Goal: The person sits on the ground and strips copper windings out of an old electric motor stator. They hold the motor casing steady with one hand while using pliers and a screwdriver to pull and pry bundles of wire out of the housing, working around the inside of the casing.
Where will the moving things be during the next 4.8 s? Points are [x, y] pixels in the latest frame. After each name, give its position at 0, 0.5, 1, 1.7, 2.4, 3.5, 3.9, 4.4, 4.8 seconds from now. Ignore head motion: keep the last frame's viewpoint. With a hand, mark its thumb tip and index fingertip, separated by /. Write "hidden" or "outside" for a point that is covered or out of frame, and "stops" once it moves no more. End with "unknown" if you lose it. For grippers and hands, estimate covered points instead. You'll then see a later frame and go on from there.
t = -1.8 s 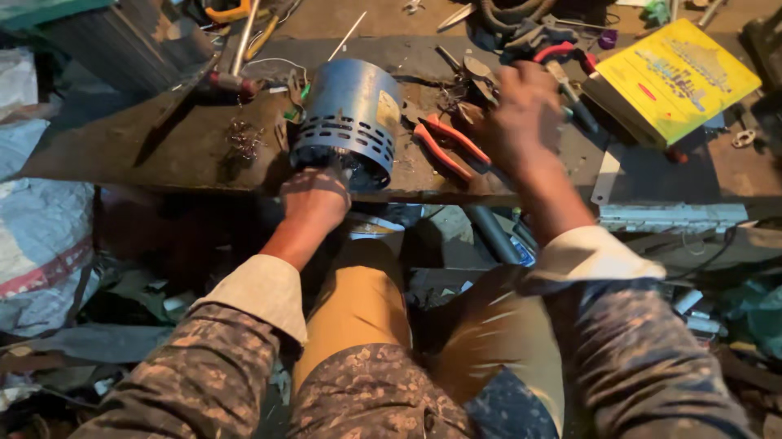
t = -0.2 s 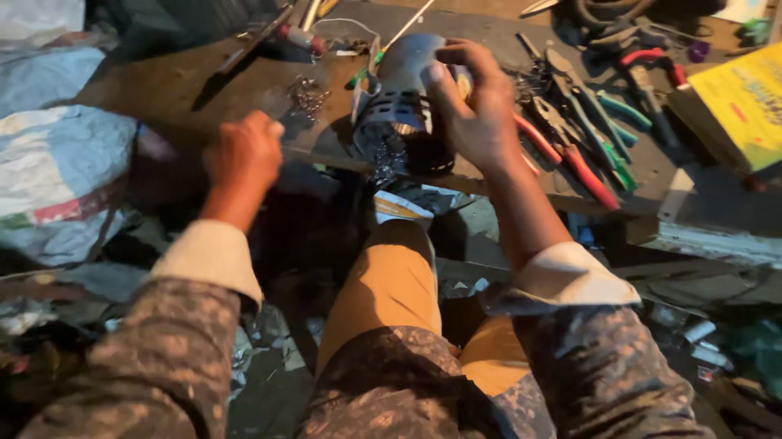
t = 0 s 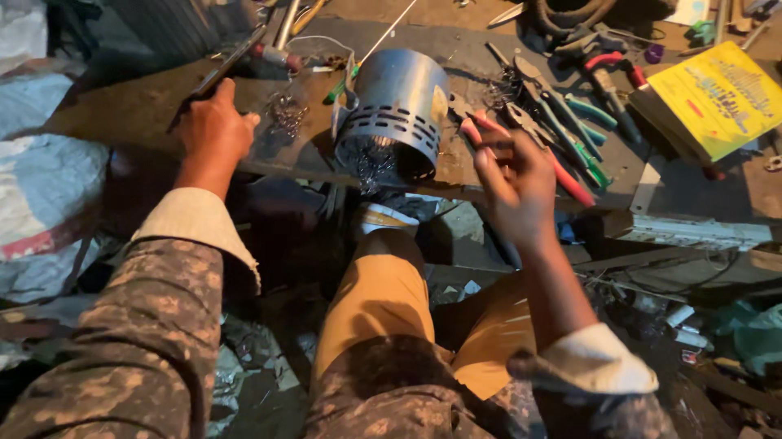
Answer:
blue metal motor casing: [393, 118] [407, 108] [418, 99] [399, 97] [399, 114] [389, 115] stops
red-handled cutting pliers: [479, 132] [479, 132] [479, 132] [479, 132] [479, 132] [479, 132] [494, 112] [535, 30] [621, 90]
right hand: [479, 156]/[479, 152] [369, 241]/[387, 179] [384, 181]/[396, 151] [445, 196]/[474, 153] [375, 217]/[397, 159] [412, 206]/[417, 177] [491, 151]/[490, 117] [544, 64]/[558, 73] [643, 132]/[613, 108]

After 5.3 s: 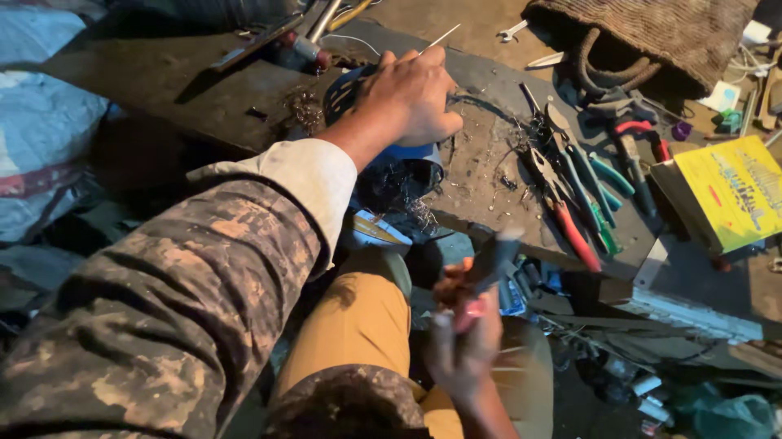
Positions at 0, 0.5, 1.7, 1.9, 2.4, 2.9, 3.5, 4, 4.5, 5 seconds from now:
blue metal motor casing: [385, 140] [387, 136] [390, 137] [391, 136] [390, 132] [393, 146] [402, 136] [401, 141] [391, 141] [398, 137]
red-handled cutting pliers: [479, 290] [412, 269] [401, 276] [381, 252] [411, 249] [418, 235] [403, 230] [403, 244] [398, 237] [405, 230]
left hand: [451, 122]/[444, 100] [450, 122]/[443, 98] [458, 117]/[445, 95] [458, 119]/[444, 100] [457, 122]/[451, 68] [455, 142]/[455, 86] [462, 128]/[461, 79] [458, 129]/[454, 92] [452, 129]/[448, 87] [458, 126]/[452, 90]
right hand: [430, 297]/[443, 278] [427, 329]/[396, 279] [408, 332]/[388, 290] [391, 312]/[368, 266] [434, 296]/[390, 243] [430, 292]/[415, 250] [391, 273]/[397, 221] [386, 256]/[394, 231] [403, 300]/[404, 233] [431, 278]/[399, 228]

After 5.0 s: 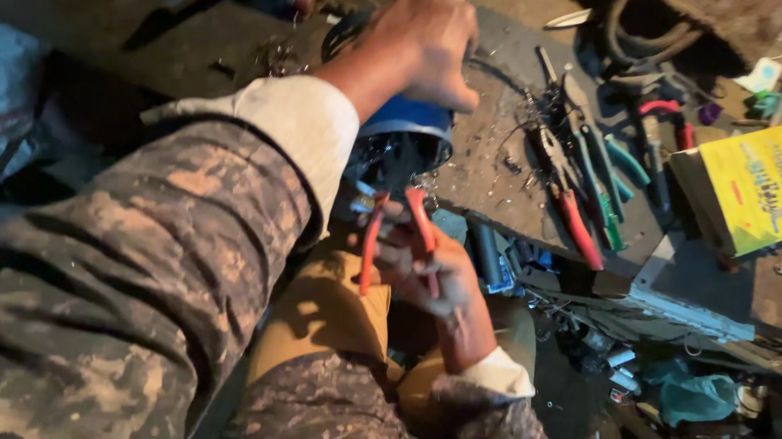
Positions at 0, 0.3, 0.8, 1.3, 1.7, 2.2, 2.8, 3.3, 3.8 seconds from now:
blue metal motor casing: [393, 107] [402, 115] [392, 102] [380, 104] [380, 104] [380, 104] [401, 93] [474, 101] [494, 146]
red-handled cutting pliers: [396, 217] [402, 212] [388, 276] [461, 301] [404, 309] [443, 328] [443, 316] [446, 317] [440, 316]
tangled clump of copper wire: hidden hidden [350, 226] [446, 244] [298, 151] [271, 7] hidden hidden hidden
left hand: [463, 99]/[459, 54] [473, 101]/[460, 60] [464, 103]/[459, 47] [436, 296]/[435, 227] [300, 184]/[278, 136] [298, 57]/outside [330, 89]/[382, 14] [492, 94]/[491, 83] [513, 181]/[509, 140]
right hand: [422, 273]/[389, 215] [398, 266]/[396, 228] [387, 313]/[387, 285] [426, 357]/[438, 304] [403, 388]/[391, 305] [435, 381]/[424, 316] [437, 363]/[425, 308] [438, 364]/[429, 308] [430, 364]/[425, 307]

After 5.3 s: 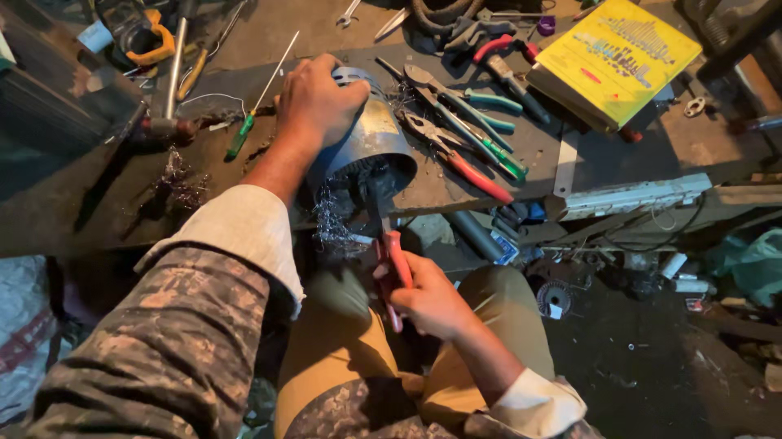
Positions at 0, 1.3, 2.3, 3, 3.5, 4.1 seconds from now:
blue metal motor casing: [358, 140] [317, 143] [309, 180] [313, 169] [281, 161] [277, 154]
red-handled cutting pliers: [389, 250] [420, 304] [420, 308] [425, 300] [407, 280] [376, 216]
left hand: [363, 85]/[339, 69] [274, 109]/[335, 117] [333, 111]/[313, 107] [322, 187]/[302, 109] [350, 132]/[322, 106] [348, 95]/[336, 99]
right hand: [396, 297]/[378, 276] [433, 344]/[408, 308] [427, 345]/[405, 311] [431, 340]/[407, 309] [427, 326]/[405, 288] [392, 266]/[372, 236]

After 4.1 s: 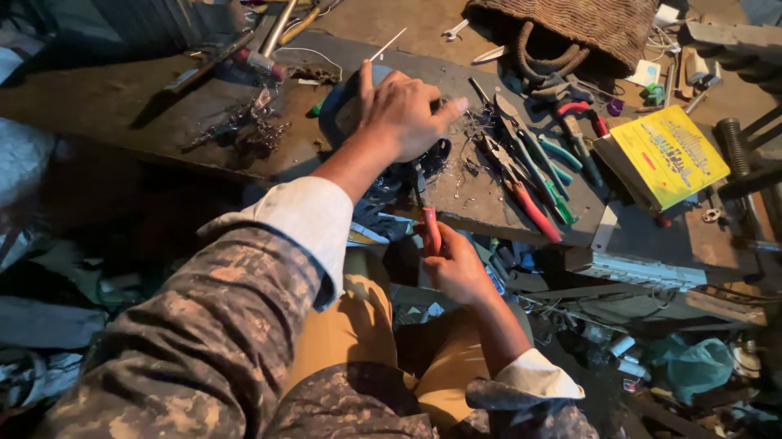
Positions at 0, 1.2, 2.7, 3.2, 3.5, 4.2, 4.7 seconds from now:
red-handled cutting pliers: [429, 217] [456, 204] [433, 212] [429, 220] [427, 237] [429, 224] [394, 215]
left hand: [465, 104]/[440, 103] [440, 124]/[436, 121] [442, 125]/[433, 121] [440, 126]/[435, 121] [434, 124]/[431, 124] [439, 124]/[440, 123] [436, 125]/[430, 128]
right hand: [429, 266]/[418, 234] [473, 241]/[468, 208] [432, 255]/[424, 240] [424, 264]/[413, 243] [437, 281]/[411, 249] [443, 268]/[415, 227] [379, 255]/[374, 232]

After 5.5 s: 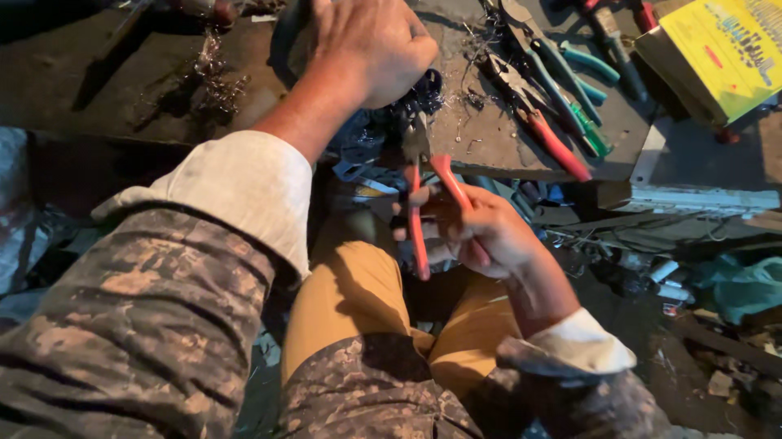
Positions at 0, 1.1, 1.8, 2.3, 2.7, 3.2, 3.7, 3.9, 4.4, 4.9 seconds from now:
red-handled cutting pliers: [428, 183] [419, 152] [413, 154] [413, 149] [358, 150] [418, 163] [417, 150] [409, 169] [420, 180] [423, 158]
right hand: [457, 237]/[418, 201] [427, 207]/[418, 157] [407, 207]/[395, 163] [408, 213]/[414, 160] [366, 201]/[357, 153] [432, 210]/[401, 170] [431, 208]/[412, 162] [432, 209]/[390, 153] [447, 237]/[405, 188] [419, 210]/[408, 172]

